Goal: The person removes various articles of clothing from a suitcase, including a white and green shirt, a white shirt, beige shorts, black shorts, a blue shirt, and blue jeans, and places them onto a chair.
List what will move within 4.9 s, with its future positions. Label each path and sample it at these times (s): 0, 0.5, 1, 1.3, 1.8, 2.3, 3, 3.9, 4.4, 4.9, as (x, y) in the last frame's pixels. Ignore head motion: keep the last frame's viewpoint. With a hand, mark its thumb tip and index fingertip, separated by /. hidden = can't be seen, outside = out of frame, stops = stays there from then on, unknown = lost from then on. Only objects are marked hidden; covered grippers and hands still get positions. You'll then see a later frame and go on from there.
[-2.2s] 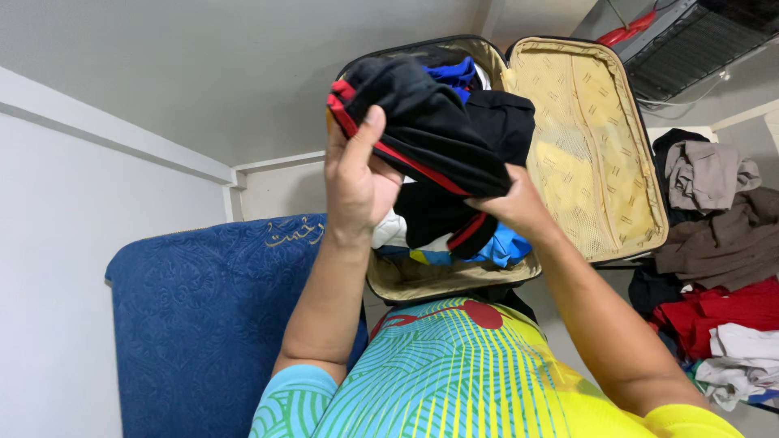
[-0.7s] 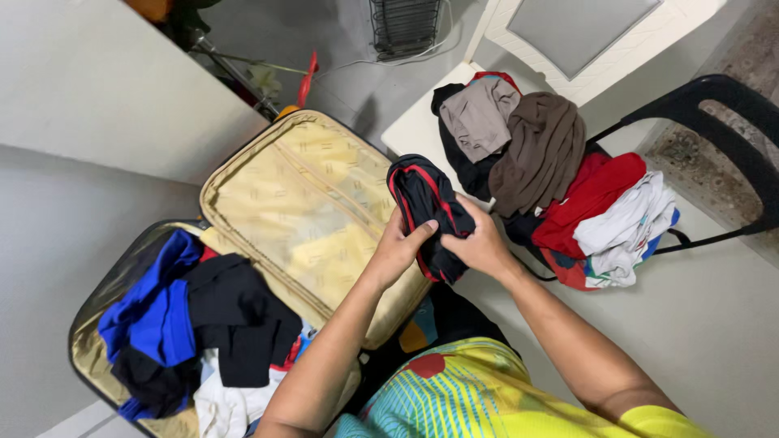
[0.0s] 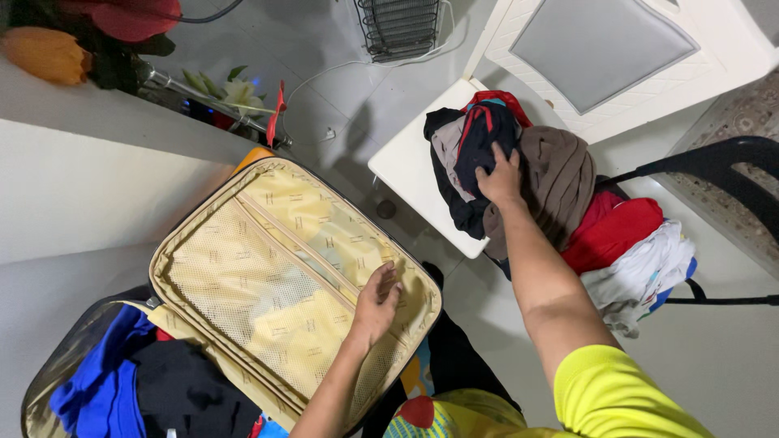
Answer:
black shorts with red stripe: (487, 140) (488, 147) (448, 159) stops
royal blue shirt: (107, 383) (107, 383) (107, 383) (107, 383) (107, 383) (79, 408) outside outside outside outside
left hand: (399, 287)/(395, 265) (350, 313)/(344, 291) (184, 430)/(175, 408) outside outside outside outside outside outside outside
right hand: (478, 170)/(499, 139) (446, 219)/(461, 187) (254, 393)/(242, 361) outside outside outside outside outside outside outside

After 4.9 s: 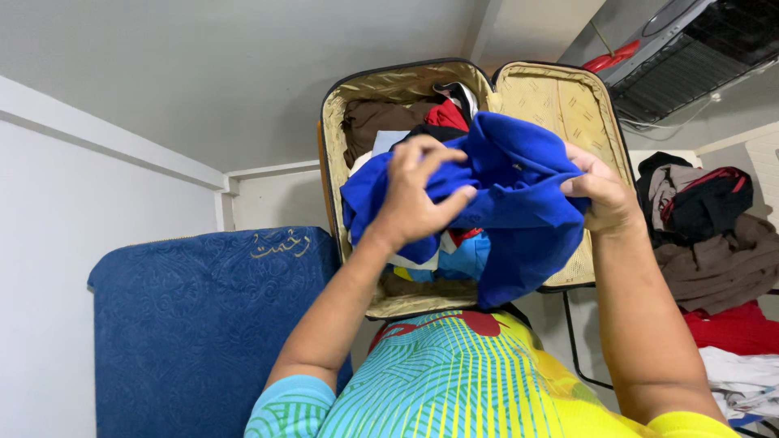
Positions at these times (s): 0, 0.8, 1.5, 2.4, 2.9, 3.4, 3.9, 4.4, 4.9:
royal blue shirt: (493, 201) (454, 185) (455, 191) (444, 186) (440, 193) (462, 175) (541, 182) (539, 198) (655, 277)
left hand: (467, 195)/(457, 158) (485, 198)/(485, 185) (451, 182)/(452, 176) (460, 190)/(455, 180) (431, 193)/(384, 154) (519, 207)/(530, 171) (473, 182)/(480, 155) (584, 168)/(587, 111) (708, 313)/(757, 224)
right hand: (565, 187)/(526, 143) (492, 192)/(485, 189) (525, 178)/(527, 178) (486, 196)/(491, 183) (513, 179)/(502, 168) (486, 201)/(481, 186) (636, 177)/(612, 140) (568, 263)/(659, 175) (743, 280)/outside

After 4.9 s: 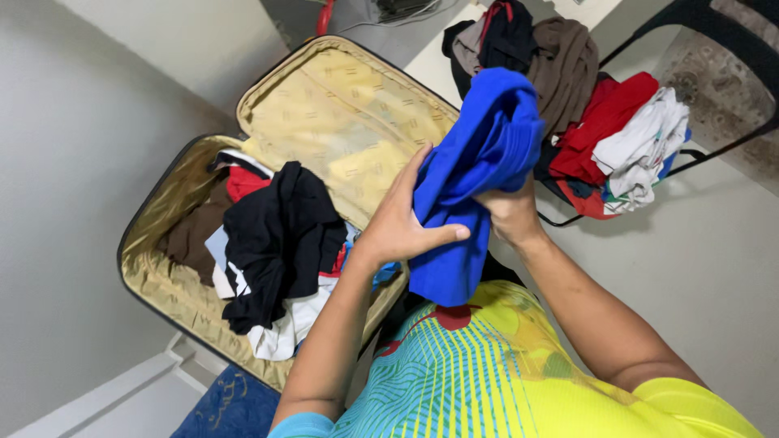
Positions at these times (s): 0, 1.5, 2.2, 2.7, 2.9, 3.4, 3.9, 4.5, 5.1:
royal blue shirt: (475, 176) (616, 149) (589, 138) (595, 117) stops
black long-sleeved shirt with logo: (280, 243) (280, 243) (280, 243) (280, 243) (280, 243) (259, 249) (258, 255) (264, 258) (282, 264)
left hand: (462, 231)/(427, 144) (523, 135)/(520, 115) (507, 134)/(504, 118) (426, 136)/(414, 118) (356, 195)/(341, 179) (256, 302)/(208, 292) (187, 318)/(204, 302) (289, 326)/(260, 297) (190, 345)/(196, 330)
right hand: (464, 185)/(476, 143) (641, 124)/(667, 115) (576, 139)/(606, 120) (463, 129)/(461, 100) (396, 179)/(384, 153) (283, 259)/(241, 223) (312, 268)/(287, 239) (315, 268)/(324, 265) (291, 200)/(298, 214)

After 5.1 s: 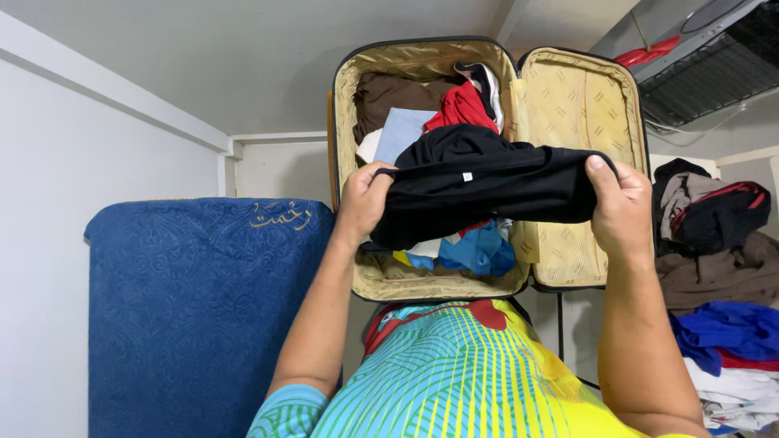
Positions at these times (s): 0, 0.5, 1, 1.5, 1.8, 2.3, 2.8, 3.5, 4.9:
black long-sleeved shirt with logo: (469, 189) (466, 192) (473, 189) (441, 177) (406, 177) (506, 193) (501, 183) (485, 165) (520, 176)
left hand: (383, 175)/(396, 170) (396, 189)/(385, 182) (457, 183)/(459, 177) (462, 165)/(461, 155) (315, 121)/(320, 112) (421, 164)/(392, 135) (475, 213)/(488, 179) (354, 154)/(367, 147) (486, 214)/(489, 201)
right hand: (596, 160)/(580, 174) (593, 162)/(585, 173) (536, 173)/(529, 160) (456, 233)/(458, 181) (484, 204)/(487, 183) (571, 187)/(586, 137) (536, 222)/(569, 182) (556, 182)/(577, 159) (490, 233)/(502, 195)

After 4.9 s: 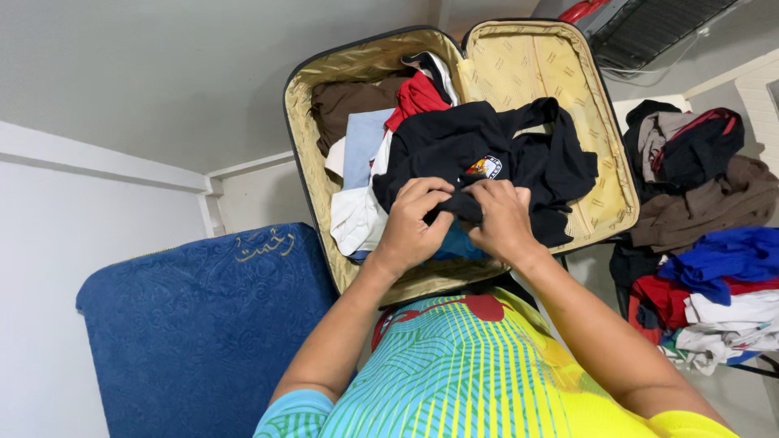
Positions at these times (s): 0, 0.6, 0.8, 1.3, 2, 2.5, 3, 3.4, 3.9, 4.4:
black long-sleeved shirt with logo: (481, 164) (494, 158) (497, 169) (486, 172) (482, 183) (470, 189) (460, 193) (443, 191) (424, 137) (394, 141)
left hand: (448, 212)/(449, 200) (386, 192)/(392, 168) (380, 186)/(395, 158) (422, 239)/(407, 211) (425, 231)/(424, 218) (416, 218)/(399, 204) (394, 208)/(391, 199) (436, 173)/(384, 123) (400, 83)/(387, 58) (274, 136)/(261, 115)
right hand: (462, 228)/(464, 188) (612, 182)/(601, 170) (605, 213)/(594, 199) (561, 239)/(557, 211) (468, 164)/(467, 136) (438, 159)/(413, 129) (437, 121)/(447, 121) (405, 127)/(407, 130) (383, 190)/(438, 99) (467, 152)/(466, 132)

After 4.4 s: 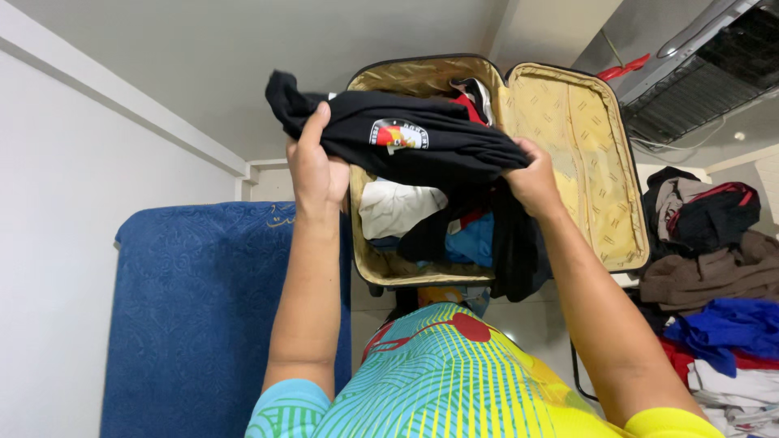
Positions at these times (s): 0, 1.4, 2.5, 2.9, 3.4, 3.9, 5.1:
black long-sleeved shirt with logo: (426, 144) (681, 301) (735, 322) (744, 325) stops
red and white shirt: (469, 107) (469, 107) (469, 107) (469, 107) (469, 107) (458, 158) (446, 163)
left hand: (323, 109)/(315, 90) (737, 348)/(723, 293) (702, 299)/(699, 282) (647, 242)/(646, 228) (475, 215)/(471, 198) (406, 249)/(394, 229) (371, 189)/(389, 197)
right hand: (492, 165)/(494, 146) (705, 341)/(720, 324) (709, 324)/(753, 329) (688, 292)/(721, 283) (542, 240)/(542, 222) (465, 214)/(465, 202) (481, 199)/(475, 197)

